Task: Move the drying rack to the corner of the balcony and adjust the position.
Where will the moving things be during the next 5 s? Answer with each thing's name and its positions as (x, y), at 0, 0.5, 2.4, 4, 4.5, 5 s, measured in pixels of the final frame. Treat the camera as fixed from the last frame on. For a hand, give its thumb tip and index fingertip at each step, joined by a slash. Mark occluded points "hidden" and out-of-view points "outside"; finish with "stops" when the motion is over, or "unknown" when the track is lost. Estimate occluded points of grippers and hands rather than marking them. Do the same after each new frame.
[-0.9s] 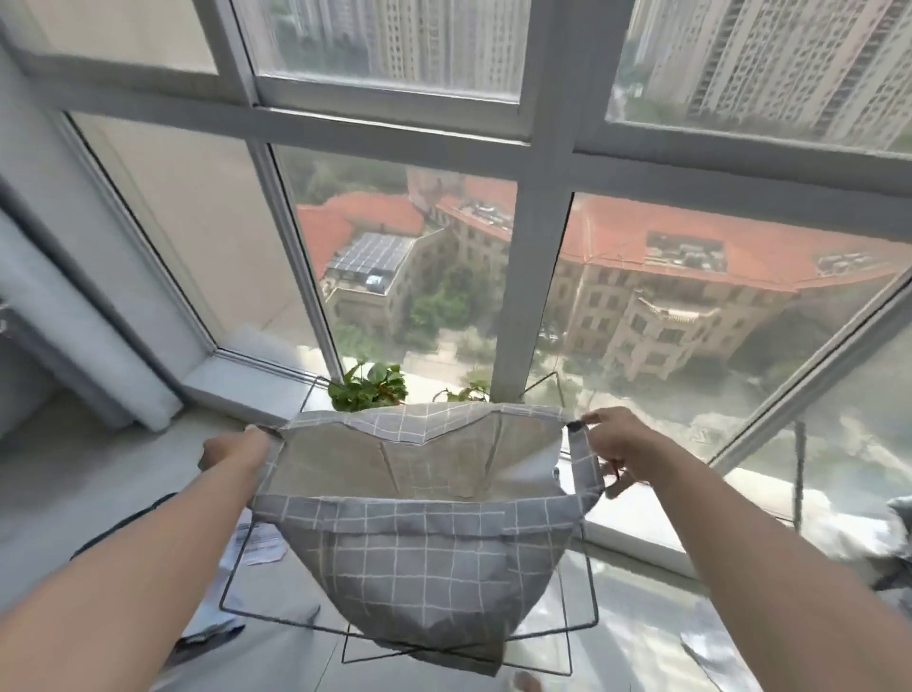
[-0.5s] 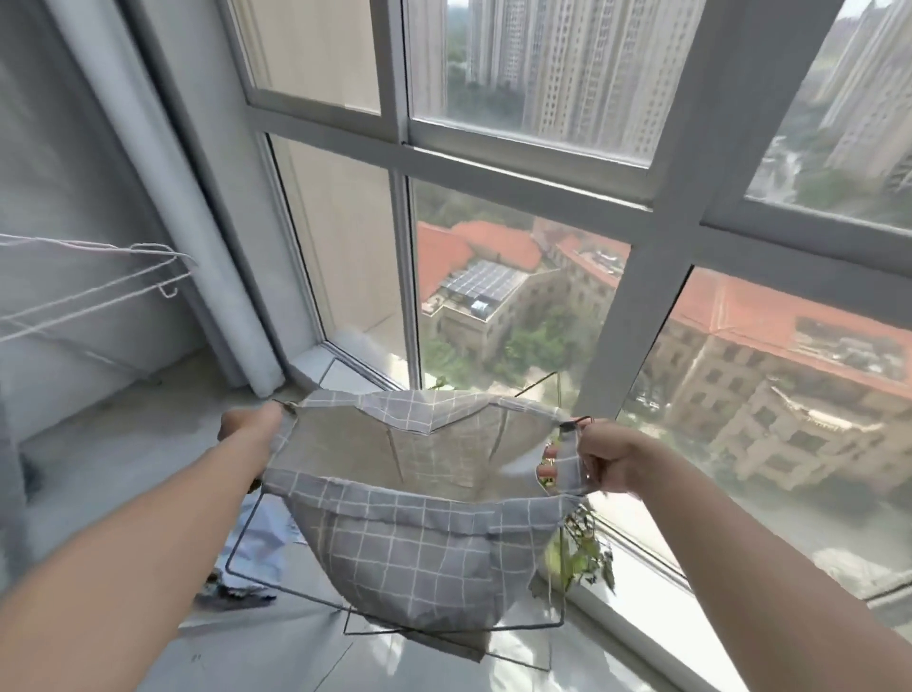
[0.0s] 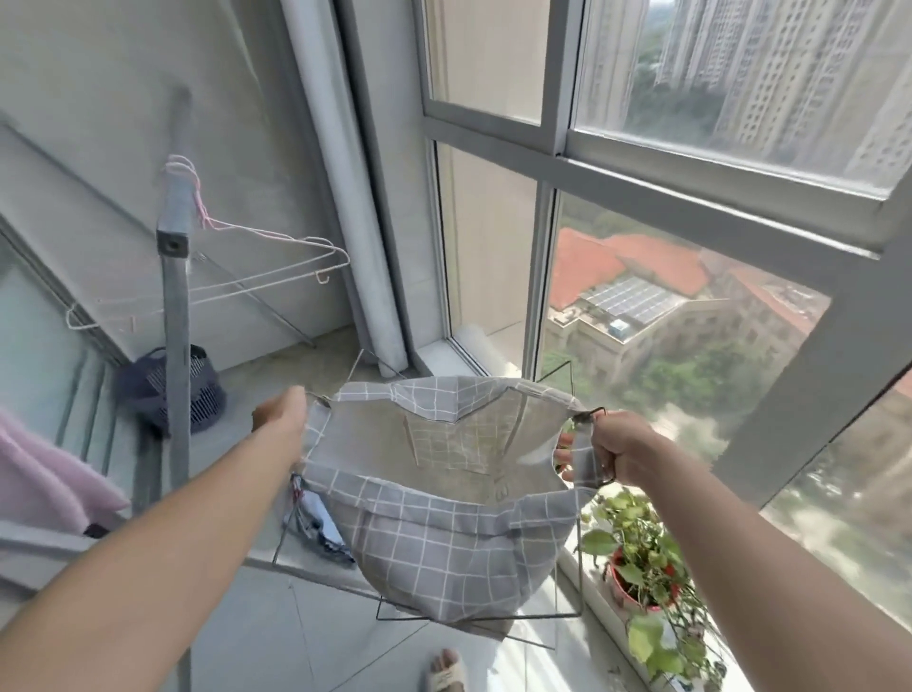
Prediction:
gray checked fabric hamper with wire frame: (445, 485) (400, 405) (377, 316) (293, 263) (284, 257) (271, 249)
left hand: (300, 399)/(296, 409) (258, 372)/(255, 391) unknown
right hand: (604, 453)/(574, 431) (504, 360)/(502, 362) (429, 247)/(431, 254) (301, 214)/(304, 219) (307, 209)/(311, 214) (293, 220)/(296, 224)

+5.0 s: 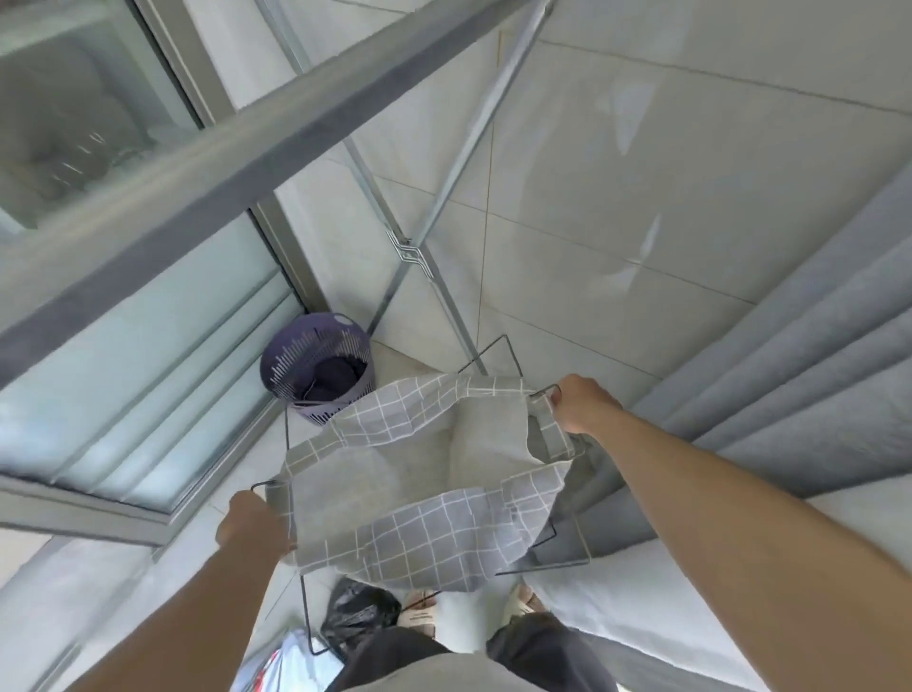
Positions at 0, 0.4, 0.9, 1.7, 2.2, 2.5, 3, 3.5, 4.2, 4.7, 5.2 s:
gray checked fabric hamper with wire frame: (420, 482) (449, 466) (487, 452) (482, 463) (501, 445) (526, 436) (535, 444) (536, 437) (547, 450) (544, 452) (542, 457)
gray curtain with white lining: (777, 414) (777, 414) (777, 414) (777, 414) (777, 414) (777, 414) (696, 445) (720, 496) (714, 582) (679, 552) (679, 552)
left hand: (278, 510)/(269, 508) (314, 496)/(307, 510) (371, 477)/(384, 474) (390, 486)/(392, 508) (417, 469)/(415, 490) (443, 473)/(450, 490) (443, 480)/(456, 487) (457, 491)/(466, 498) (498, 532)/(498, 543) (464, 476)/(451, 481) (452, 478)/(448, 479)
right hand: (558, 399)/(560, 404) (571, 404)/(575, 403) (589, 420)/(592, 428) (549, 438)/(561, 424) (592, 406)/(592, 404) (616, 392)/(614, 390) (620, 448)/(638, 403) (619, 519)/(625, 510) (543, 591)/(566, 605) (563, 542)/(562, 553) (565, 563)/(563, 564)

